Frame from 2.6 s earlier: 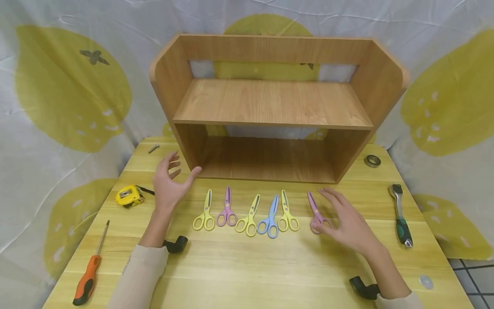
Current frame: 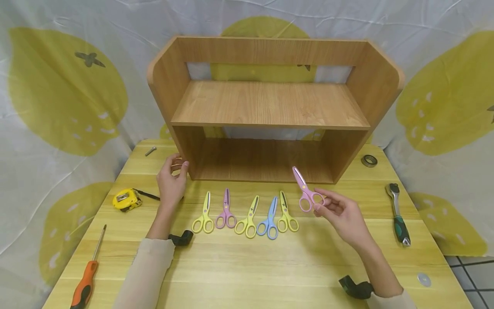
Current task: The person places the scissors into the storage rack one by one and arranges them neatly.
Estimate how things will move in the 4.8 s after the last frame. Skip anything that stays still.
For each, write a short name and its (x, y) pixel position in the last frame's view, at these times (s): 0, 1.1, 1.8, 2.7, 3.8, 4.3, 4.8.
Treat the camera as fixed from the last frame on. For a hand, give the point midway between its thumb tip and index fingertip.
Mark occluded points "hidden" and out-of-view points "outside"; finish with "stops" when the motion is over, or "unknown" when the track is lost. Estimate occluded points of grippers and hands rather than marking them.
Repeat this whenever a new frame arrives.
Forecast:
pink craft scissors: (306, 191) (242, 107) (204, 102) (196, 104) stops
right hand: (311, 201) (242, 114) (200, 101) (198, 111) (284, 180) (291, 204) (290, 214)

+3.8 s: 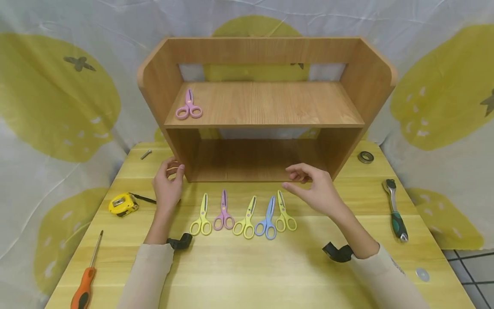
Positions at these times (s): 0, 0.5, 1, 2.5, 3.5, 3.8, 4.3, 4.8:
yellow craft scissors: (284, 215) (284, 215) (284, 215) (287, 212) (286, 190) (280, 165) (259, 114) (230, 98)
right hand: (279, 180) (287, 204) (286, 214) (286, 222) (288, 200) (282, 178) (259, 125) (228, 104)

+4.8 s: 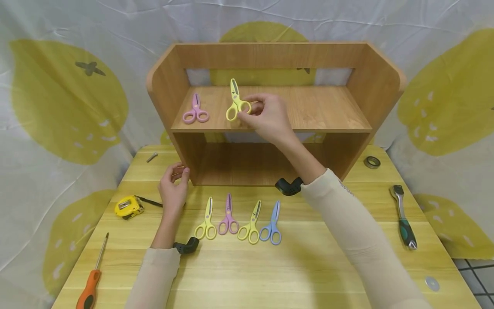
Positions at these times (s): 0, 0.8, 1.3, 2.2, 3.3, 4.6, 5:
yellow craft scissors: (237, 102) (222, 108) stops
right hand: (235, 108) (218, 112) (223, 114) (269, 170) (273, 229) (273, 236) (278, 230)

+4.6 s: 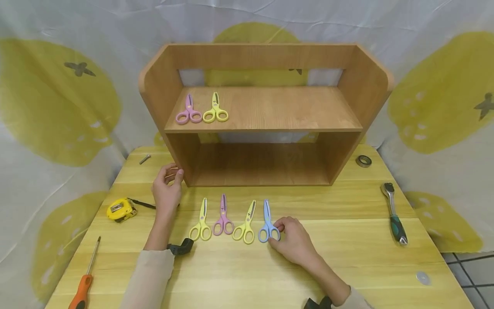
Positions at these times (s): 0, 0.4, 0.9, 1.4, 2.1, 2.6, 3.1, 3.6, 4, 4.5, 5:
blue craft scissors: (269, 224) (273, 221) (274, 216) (276, 198) (275, 137) (259, 104) (250, 104) (244, 108) stops
right hand: (267, 235) (273, 230) (274, 225) (277, 208) (278, 148) (257, 111) (247, 107) (242, 115) (244, 113) (267, 129) (275, 178)

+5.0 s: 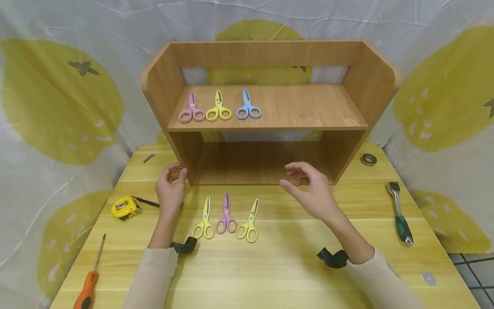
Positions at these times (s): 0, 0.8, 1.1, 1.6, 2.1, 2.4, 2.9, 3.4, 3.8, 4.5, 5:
yellow craft scissors: (250, 222) (250, 222) (250, 222) (250, 222) (251, 219) (252, 218) (255, 216) (262, 203) (271, 181) (286, 119) (282, 100)
right hand: (278, 176) (253, 218) (248, 225) (245, 232) (247, 231) (250, 228) (253, 224) (262, 211) (272, 192) (287, 127) (280, 106)

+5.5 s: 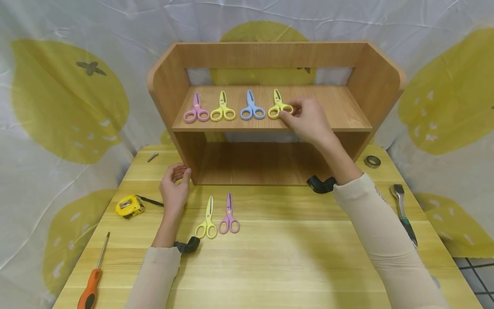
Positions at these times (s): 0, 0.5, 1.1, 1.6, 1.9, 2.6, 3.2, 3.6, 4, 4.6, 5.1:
pink craft scissors: (229, 216) (229, 216) (229, 216) (229, 216) (229, 216) (229, 216) (230, 216) (230, 215) (233, 215) (244, 209) (260, 185)
right hand: (276, 111) (282, 111) (273, 160) (249, 200) (240, 213) (231, 222) (227, 227) (228, 226) (231, 223) (242, 215) (262, 195)

